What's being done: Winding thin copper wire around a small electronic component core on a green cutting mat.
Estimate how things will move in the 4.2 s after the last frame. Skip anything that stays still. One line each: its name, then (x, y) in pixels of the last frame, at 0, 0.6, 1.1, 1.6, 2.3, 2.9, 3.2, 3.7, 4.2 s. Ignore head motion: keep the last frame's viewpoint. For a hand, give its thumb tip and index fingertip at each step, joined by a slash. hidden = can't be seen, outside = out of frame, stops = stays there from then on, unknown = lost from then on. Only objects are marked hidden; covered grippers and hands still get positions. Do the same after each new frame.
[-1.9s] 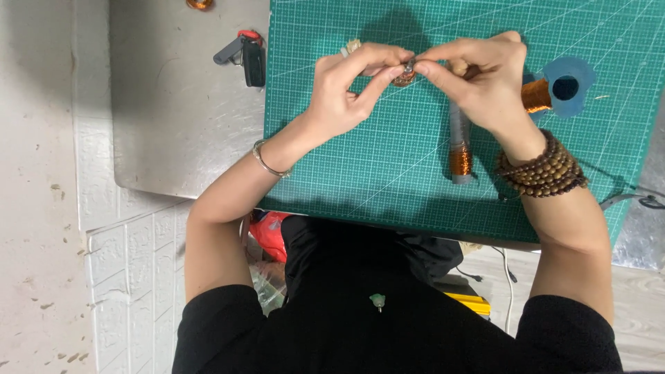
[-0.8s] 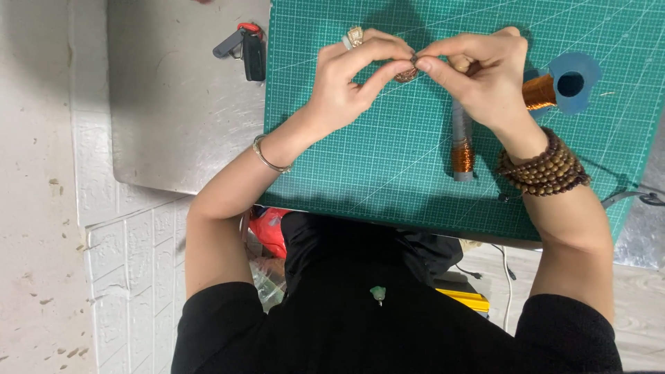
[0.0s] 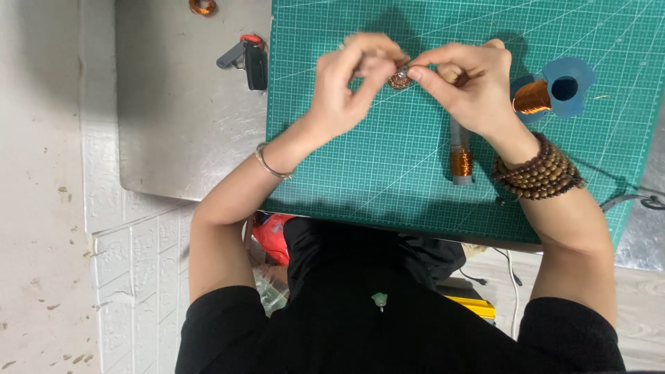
small dark red component with copper winding and metal tip: (401, 78) (404, 79) (406, 77) (397, 64) (439, 56) (420, 63) (417, 63) (420, 65) (418, 57)
left hand: (391, 63)/(398, 52) (402, 76)/(406, 67) (405, 76)/(398, 60) (415, 68)/(420, 46) (501, 63)/(484, 25) (473, 64)/(479, 29) (464, 58)/(478, 31) (473, 61)/(458, 45) (462, 51)/(470, 29)
right hand: (415, 70)/(415, 71) (419, 73)/(415, 66) (418, 68)/(417, 65) (424, 50)/(425, 49) (517, 12)/(511, 18) (514, 33)/(506, 29) (507, 37)/(505, 38) (493, 40)/(486, 48) (487, 38)/(485, 29)

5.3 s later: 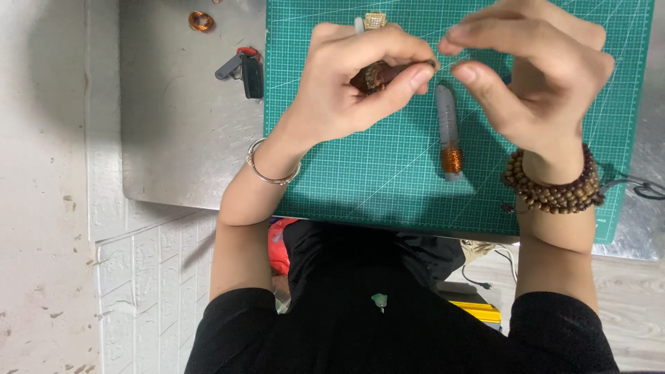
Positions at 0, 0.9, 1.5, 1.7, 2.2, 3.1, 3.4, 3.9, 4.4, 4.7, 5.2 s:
small dark red component with copper winding and metal tip: (382, 76) (388, 78) (395, 69) (398, 71) (400, 60) (386, 76) (384, 81) (380, 84) (383, 83) stops
left hand: (427, 68)/(432, 67) (434, 79)/(433, 61) (435, 68)/(434, 53) (435, 71)/(435, 55) (435, 55)/(432, 35) (425, 61)/(435, 52) (428, 63)/(442, 55) (425, 68)/(440, 64) (425, 76)/(441, 69) (419, 78)/(440, 69) (423, 69)/(433, 58)
right hand: (456, 63)/(457, 39) (452, 74)/(450, 65) (455, 60)/(452, 63) (459, 61)/(455, 62) (470, 65)/(465, 77) (444, 64)/(455, 61) (444, 65)/(454, 61) (441, 68)/(448, 65) (447, 67)/(451, 71) (449, 72)/(448, 71) (443, 70)/(441, 55)

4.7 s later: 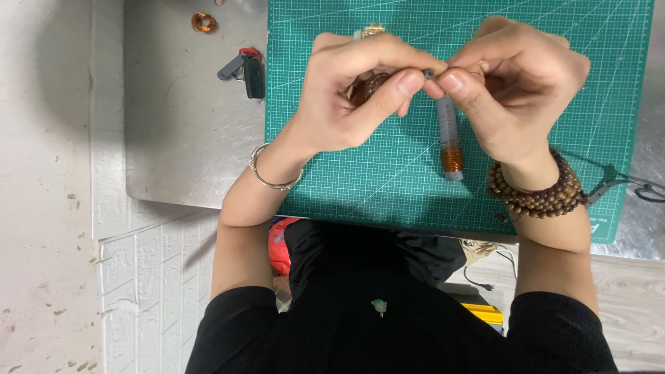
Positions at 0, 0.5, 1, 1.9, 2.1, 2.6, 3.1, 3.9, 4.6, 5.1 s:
left hand: (417, 76)/(438, 68) (422, 68)/(432, 57) (427, 71)/(437, 45) (429, 68)/(435, 51) (430, 69)/(433, 51) (426, 66)/(432, 51) (429, 70)/(435, 53) (428, 68)/(437, 51) (432, 73)/(436, 57) (437, 85)/(439, 71)
right hand: (447, 71)/(447, 70) (441, 69)/(439, 54) (443, 69)/(446, 66) (448, 70)/(454, 63) (455, 71)/(461, 66) (446, 68)/(452, 45) (446, 71)/(448, 59) (445, 67)/(449, 64) (444, 62)/(458, 52) (443, 61)/(465, 55)

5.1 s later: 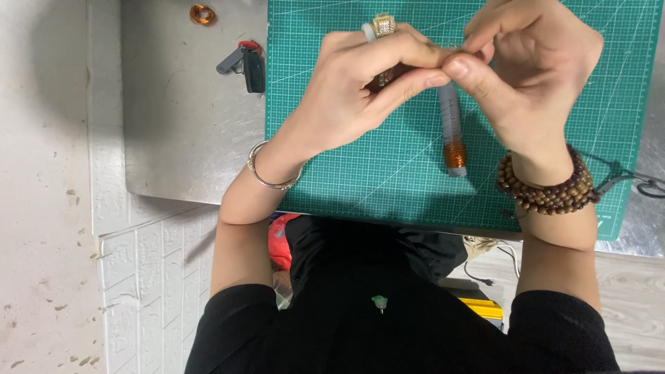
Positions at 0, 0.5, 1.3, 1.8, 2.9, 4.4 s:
small dark red component with copper winding and metal tip: (393, 75) (394, 74) (392, 65) (391, 66) (385, 79) (380, 83)
left hand: (444, 80)/(446, 65) (446, 73)/(450, 68) (436, 70)/(445, 49) (438, 72)/(445, 52) (406, 61)/(415, 43) (384, 77)/(385, 63)
right hand: (450, 54)/(473, 48) (463, 45)/(463, 35) (464, 50)/(445, 29) (459, 59)/(447, 31) (409, 43)/(415, 34) (392, 70)/(393, 67)

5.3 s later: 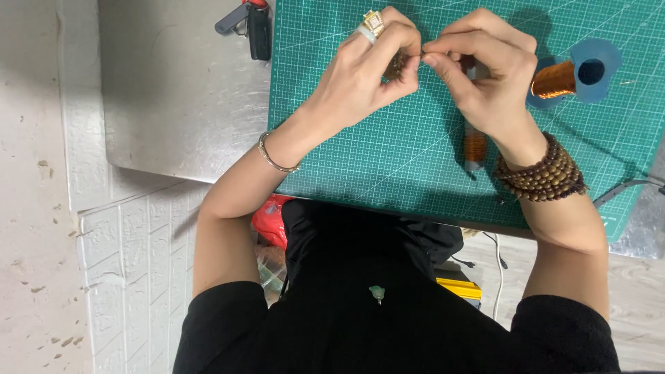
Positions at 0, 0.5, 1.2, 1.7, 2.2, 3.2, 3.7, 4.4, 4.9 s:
small dark red component with copper winding and metal tip: (399, 64) (396, 64) (395, 68) (409, 69) (413, 65) stops
left hand: (417, 54)/(413, 56) (410, 57)/(405, 61) (405, 57)/(402, 62) (410, 64)/(403, 67) (426, 78)/(424, 51) (418, 65)/(410, 64) (415, 67)/(411, 65) (411, 60)/(416, 49) (408, 54)/(410, 50)
right hand: (423, 51)/(428, 48) (423, 53)/(424, 51) (429, 58)/(430, 59) (424, 65)/(421, 62) (431, 60)/(427, 57) (427, 69)/(426, 54) (428, 67)/(424, 57) (435, 62)/(429, 53) (434, 61)/(430, 52)

